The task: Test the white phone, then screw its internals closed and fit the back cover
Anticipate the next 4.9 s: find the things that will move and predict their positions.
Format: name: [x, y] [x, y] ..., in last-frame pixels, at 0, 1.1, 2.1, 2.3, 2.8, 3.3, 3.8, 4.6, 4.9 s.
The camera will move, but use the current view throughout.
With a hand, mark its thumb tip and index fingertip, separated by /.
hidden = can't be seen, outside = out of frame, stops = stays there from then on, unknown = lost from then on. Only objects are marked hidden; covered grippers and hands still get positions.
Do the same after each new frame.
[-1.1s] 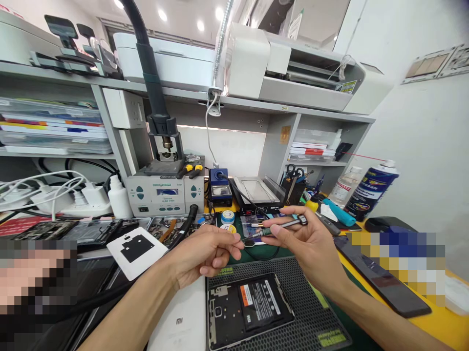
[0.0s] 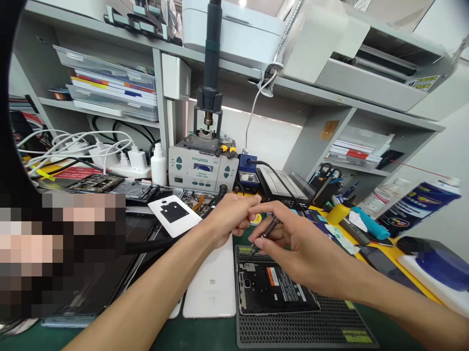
gray metal precision screwdriver: [266, 232] [262, 238] [262, 238] [261, 234] [262, 236] [259, 240] [263, 240] [335, 206] [358, 209]
left hand: [265, 201]/[252, 214] [259, 195]/[259, 205] [257, 194]/[258, 205] [256, 194]/[258, 204] [257, 194]/[258, 205] [258, 191]/[257, 204] [258, 192]/[256, 203] [264, 198]/[260, 209] [305, 271]/[310, 277]
right hand: [260, 239]/[246, 215] [255, 248]/[255, 243] [255, 251]/[248, 236] [255, 248]/[247, 231] [258, 247]/[248, 233] [257, 253]/[250, 237] [271, 256]/[259, 247] [326, 205]/[330, 203] [352, 201]/[351, 204]

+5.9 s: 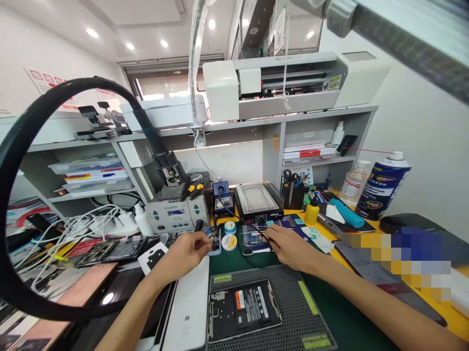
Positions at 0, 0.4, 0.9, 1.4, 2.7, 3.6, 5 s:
gray metal precision screwdriver: [264, 236] [266, 238] [306, 214] [274, 241] [243, 245] [252, 247] [234, 272]
left hand: [213, 245]/[213, 251] [211, 243]/[212, 249] [221, 255]/[227, 257] [218, 257]/[226, 256] [227, 263]/[229, 260] [232, 263]/[240, 268] [218, 266]/[225, 267]
right hand: [264, 247]/[262, 237] [268, 241]/[263, 240] [300, 213]/[297, 214] [274, 230]/[266, 243] [242, 234]/[239, 243] [253, 239]/[244, 247] [229, 268]/[230, 275]

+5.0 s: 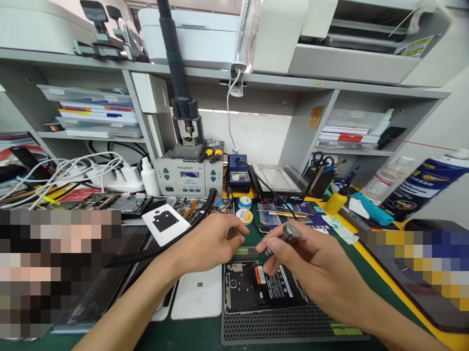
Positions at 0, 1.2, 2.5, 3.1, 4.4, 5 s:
gray metal precision screwdriver: [276, 246] [254, 246] [254, 250] [249, 253] [250, 255] [287, 218]
left hand: [243, 237]/[248, 240] [250, 278]/[239, 273] [247, 281]/[235, 276] [229, 250]/[238, 248] [216, 264]/[225, 273] [229, 230]/[236, 233]
right hand: [271, 239]/[267, 249] [240, 247]/[249, 254] [250, 259]/[250, 263] [245, 265]/[236, 256] [254, 268]/[232, 248] [279, 217]/[284, 213]

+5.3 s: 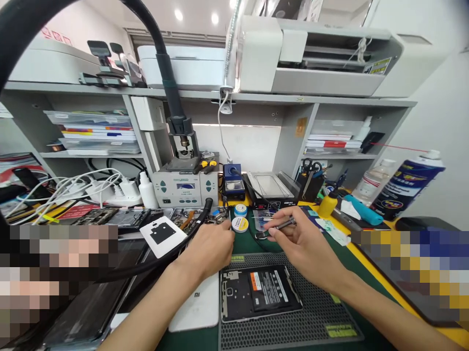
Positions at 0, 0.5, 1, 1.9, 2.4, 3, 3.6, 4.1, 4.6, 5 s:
gray metal precision screwdriver: [278, 226] [284, 225] [285, 225] [290, 221] stops
left hand: [231, 240]/[227, 247] [241, 244]/[238, 233] [244, 232]/[239, 233] [249, 224]/[242, 234] [249, 230]/[243, 234] [250, 222]/[246, 232] [253, 225]/[246, 233] [254, 225]/[248, 233] [253, 225]/[249, 233] [253, 219]/[250, 233]
right hand: [272, 227]/[273, 221] [279, 229]/[279, 221] [278, 227]/[281, 221] [285, 218]/[292, 212] stops

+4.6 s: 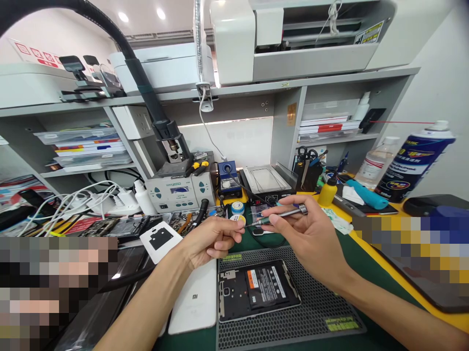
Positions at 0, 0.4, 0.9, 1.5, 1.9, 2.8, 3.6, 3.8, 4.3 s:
gray metal precision screwdriver: [278, 216] [279, 215] [280, 215] [281, 215] [280, 215] [243, 263] [240, 276] [237, 275] [237, 273]
left hand: [245, 224]/[242, 232] [244, 218]/[242, 232] [244, 222]/[245, 231] [244, 223]/[245, 230] [244, 218]/[247, 232] [234, 257]/[234, 261] [229, 266]/[233, 269] [229, 252]/[229, 255] [227, 232]/[226, 238]
right hand: [271, 214]/[282, 206] [273, 214]/[282, 206] [274, 215]/[282, 206] [274, 214]/[282, 205] [273, 215]/[281, 205] [240, 271]/[231, 261] [242, 289]/[230, 275] [235, 286]/[228, 282] [235, 289]/[225, 277]

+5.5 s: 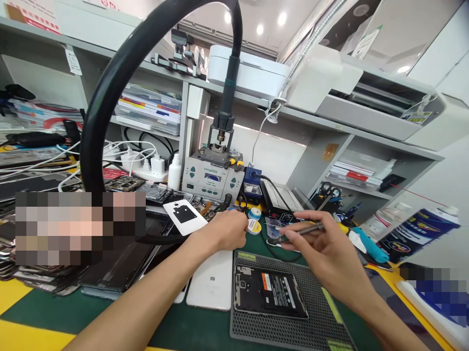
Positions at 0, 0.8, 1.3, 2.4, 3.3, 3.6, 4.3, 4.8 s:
gray metal precision screwdriver: [300, 232] [303, 231] [314, 231] [315, 238] [273, 263] [272, 265] [272, 272] [267, 273]
left hand: [254, 236]/[252, 228] [261, 234]/[254, 235] [267, 232]/[260, 234] [267, 223]/[266, 232] [267, 242]/[266, 244] [266, 244]/[265, 245] [266, 236]/[257, 237] [264, 231]/[254, 234]
right hand: [290, 234]/[294, 221] [296, 226]/[302, 219] [308, 225]/[315, 218] [306, 238]/[319, 226] [266, 273]/[259, 255] [268, 280]/[259, 263] [263, 280]/[258, 278] [265, 289]/[255, 272]

